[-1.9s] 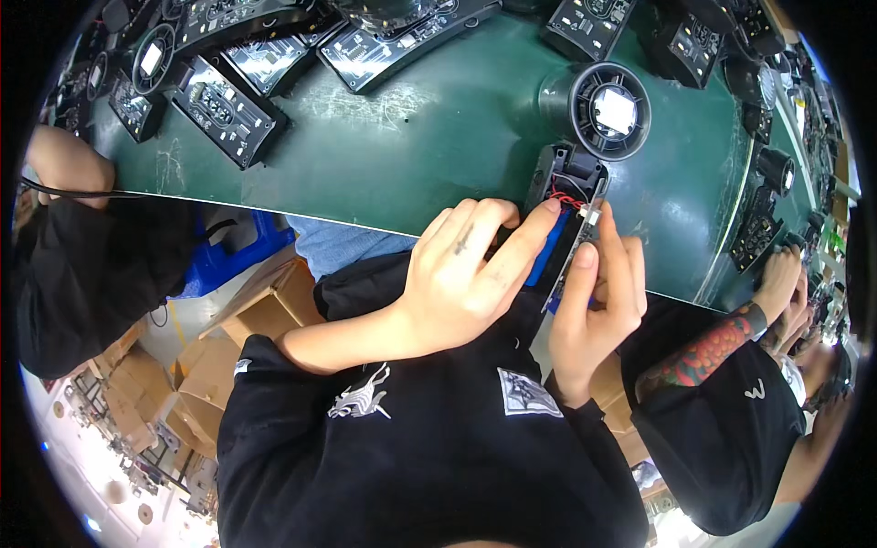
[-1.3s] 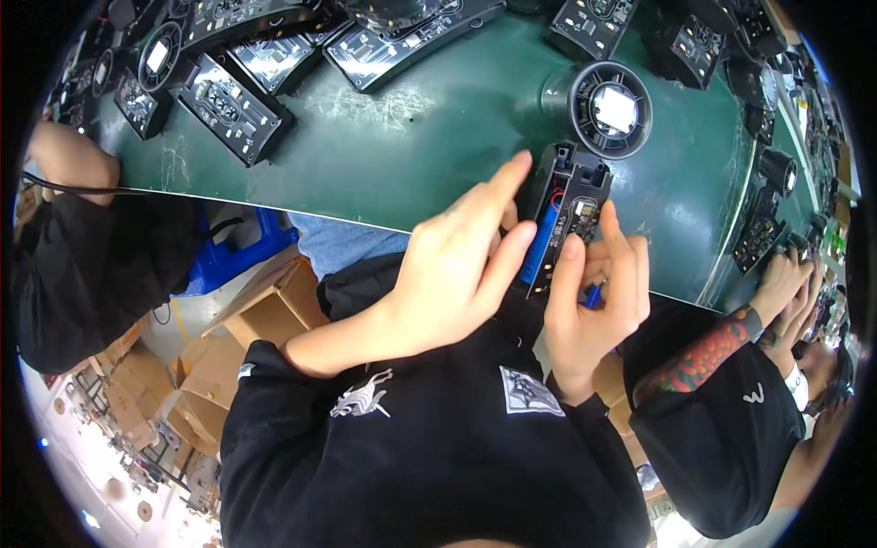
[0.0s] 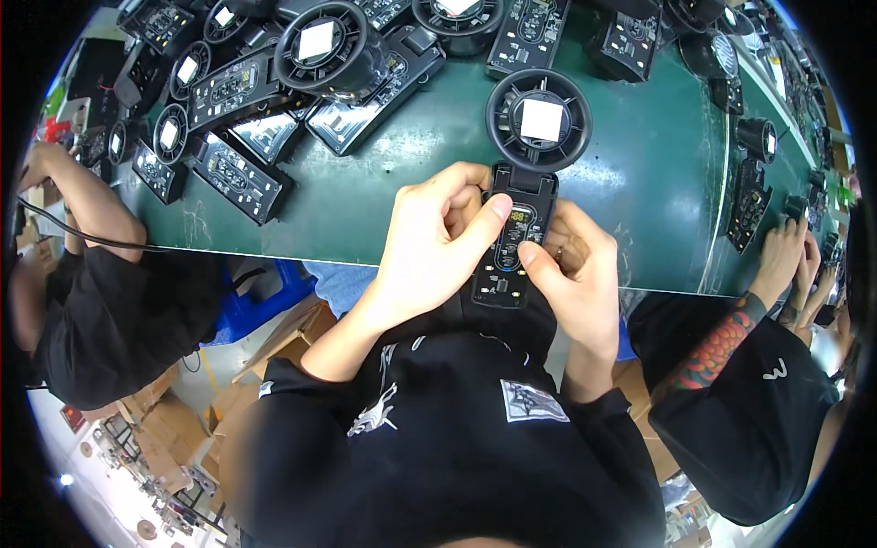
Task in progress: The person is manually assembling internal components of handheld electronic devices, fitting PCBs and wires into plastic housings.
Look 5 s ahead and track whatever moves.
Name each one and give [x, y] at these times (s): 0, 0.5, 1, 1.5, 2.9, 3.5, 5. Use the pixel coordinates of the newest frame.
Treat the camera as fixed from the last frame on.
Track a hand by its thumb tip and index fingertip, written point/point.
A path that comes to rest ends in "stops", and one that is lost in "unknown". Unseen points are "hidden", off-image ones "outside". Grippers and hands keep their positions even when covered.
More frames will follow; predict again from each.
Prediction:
black handheld fan with exposed circuit board: [523, 192] [507, 180] [518, 180] [522, 179] [409, 200] [415, 170] [144, 183]
black handheld fan with exposed circuit board: [751, 186] [751, 186] [751, 186] [751, 186] [751, 186] [734, 169] [651, 188]
left hand: [502, 201]/[492, 195] [487, 181]/[485, 177] [477, 177]/[485, 176] [481, 175]/[484, 177] [396, 203]/[388, 200] [409, 225]/[377, 140] [109, 139]/[111, 117]
right hand: [517, 247]/[518, 200] [491, 281]/[518, 178] [494, 284]/[518, 179] [500, 254]/[514, 178] [688, 186]/[707, 165] [716, 198]/[751, 180] [637, 234]/[677, 181]

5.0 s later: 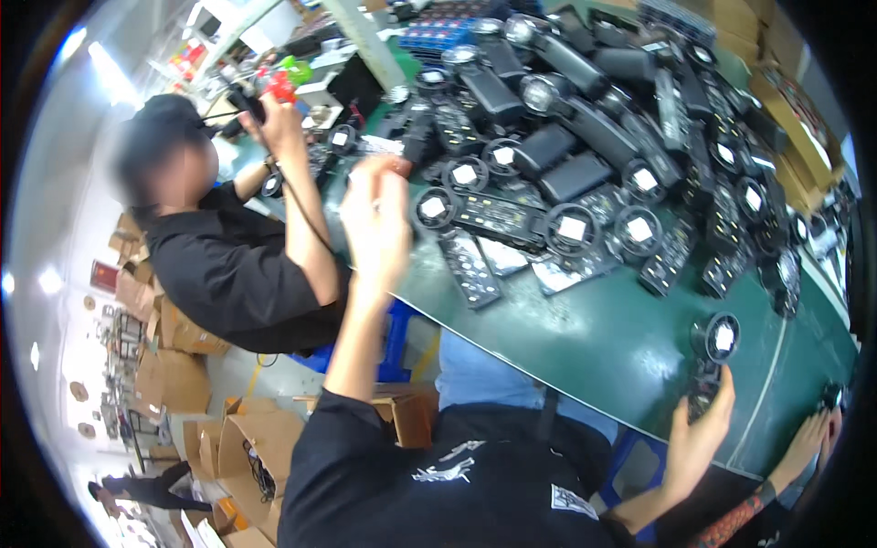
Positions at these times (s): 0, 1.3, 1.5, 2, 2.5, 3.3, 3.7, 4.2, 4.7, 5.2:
black handheld fan with exposed circuit board: [710, 370] [658, 376] [653, 366] [648, 372] [661, 380] [660, 375] [657, 370] [653, 367] [649, 368] [644, 363]
left hand: [394, 173]/[395, 157] [606, 472]/[628, 435] [612, 397]/[647, 339] [614, 400]/[616, 345] [620, 448]/[644, 366] [618, 444]/[643, 386] [613, 421]/[626, 387] [623, 391]/[628, 358] [637, 372]/[637, 341] [628, 366]/[632, 333]
right hand: [692, 403]/[728, 365] [678, 390]/[693, 329] [672, 395]/[670, 338] [650, 410]/[670, 358] [667, 414]/[684, 384] [656, 403]/[677, 373] [655, 400]/[675, 370] [636, 400]/[662, 368] [625, 404]/[654, 369] [619, 408]/[648, 364]

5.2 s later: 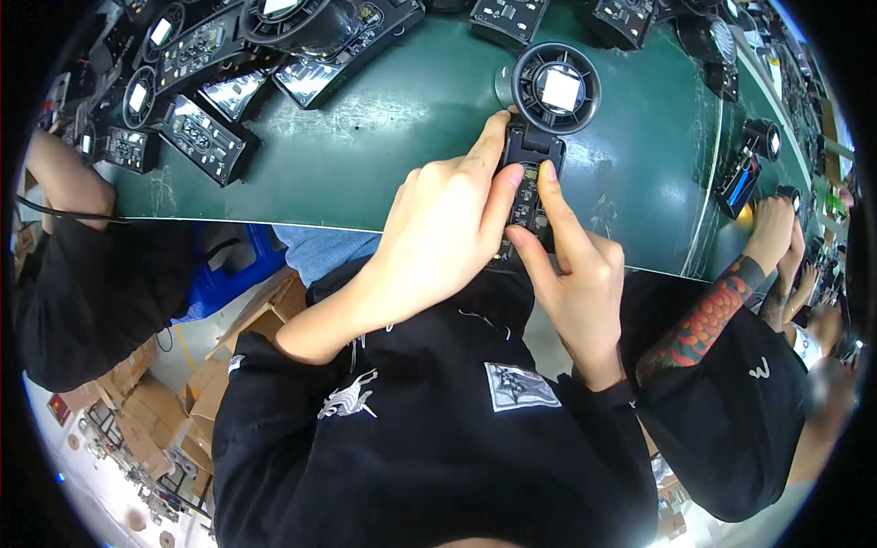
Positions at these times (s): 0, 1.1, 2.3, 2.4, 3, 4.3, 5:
black handheld fan with exposed circuit board: [536, 162] [519, 165] [470, 156] [470, 156] [389, 251] [462, 115] [483, 95]
left hand: [509, 172]/[501, 120] [486, 231]/[477, 159] [486, 193]/[459, 167] [486, 193]/[458, 167] [406, 280]/[396, 235] [437, 102]/[459, 63] [374, 33]/[481, 43]
right hand: [518, 232]/[542, 162] [506, 246]/[524, 168] [467, 240]/[503, 133] [467, 240]/[503, 133] [414, 321]/[411, 222] [463, 247]/[506, 70] [496, 259]/[519, 76]

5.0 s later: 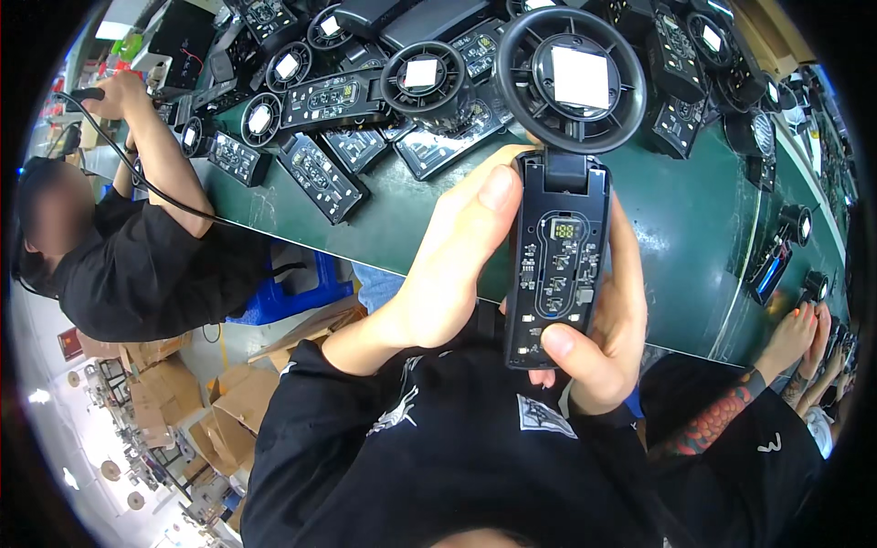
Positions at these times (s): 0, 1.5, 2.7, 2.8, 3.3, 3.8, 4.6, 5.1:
black handheld fan with exposed circuit board: [562, 205] [533, 267] [267, 182] [262, 144] [299, 10] [332, 38] stops
black handheld fan with exposed circuit board: [777, 259] [777, 259] [743, 250] [722, 251] [680, 244] [680, 241] [689, 250] [686, 252]
left hand: [501, 161]/[565, 163] outside [213, 202]/[271, 169] [216, 148]/[259, 126] outside/[317, 18] [315, 26]/[305, 66] [405, 247]/[401, 231] [609, 340]/[650, 291]
right hand: [554, 327]/[589, 184] [532, 350]/[572, 249] [718, 264]/[723, 267] [702, 277]/[703, 274] [671, 286]/[674, 248] [668, 282]/[678, 241] [688, 293]/[696, 258] [659, 276]/[700, 252]

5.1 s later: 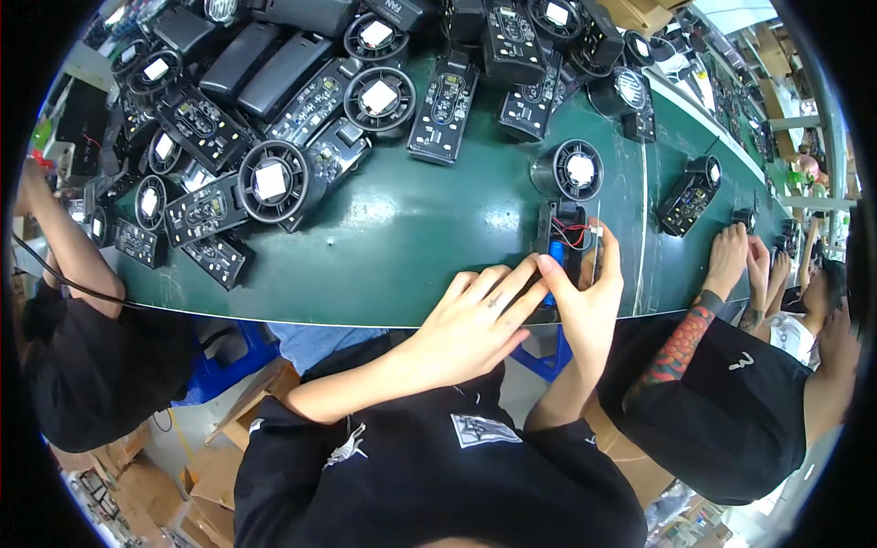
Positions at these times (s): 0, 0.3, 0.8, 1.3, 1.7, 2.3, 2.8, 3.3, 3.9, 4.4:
black handheld fan with exposed circuit board: [567, 226] [560, 239] [528, 283] [489, 276] [488, 280] [511, 274] [519, 281] [517, 280] [516, 281] [511, 278]
left hand: [518, 331]/[542, 274] [497, 304]/[511, 249] [475, 299]/[498, 219] [469, 368]/[466, 348] [472, 316]/[450, 231] [486, 337]/[488, 266] [483, 334]/[498, 289] [473, 352]/[490, 318] [467, 348]/[490, 301] [481, 310]/[472, 264]
right hand: [550, 257]/[589, 221] [561, 272]/[574, 237] [555, 318]/[556, 249] [512, 306]/[519, 231] [507, 318]/[505, 242] [542, 315]/[545, 267] [527, 320]/[536, 294] [522, 309]/[531, 300] [517, 314]/[526, 297] [503, 316]/[527, 289]

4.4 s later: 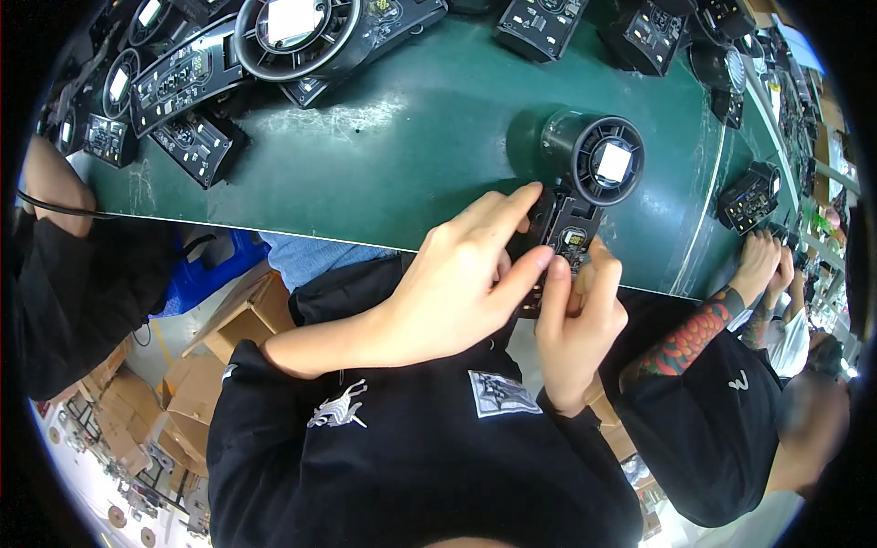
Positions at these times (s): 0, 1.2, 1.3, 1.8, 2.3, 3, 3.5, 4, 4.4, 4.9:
black handheld fan with exposed circuit board: [575, 219] [555, 183] [557, 181] [553, 182] [553, 184] [545, 187] [542, 181] [446, 282] hidden hidden
left hand: [534, 250]/[535, 190] [544, 186]/[534, 151] [544, 183]/[533, 149] [548, 163]/[535, 149] [543, 167]/[535, 145] [531, 157]/[534, 158] [547, 171]/[527, 146] [455, 282]/[457, 244] [146, 20]/[164, 1] outside
right hand: [551, 261]/[585, 236] [524, 250]/[549, 165] [514, 258]/[549, 163] [513, 254]/[552, 159] [525, 251]/[560, 161] [527, 270]/[552, 163] [521, 277]/[555, 158] [497, 267]/[479, 207] [508, 232]/[477, 174] [508, 232]/[476, 179]

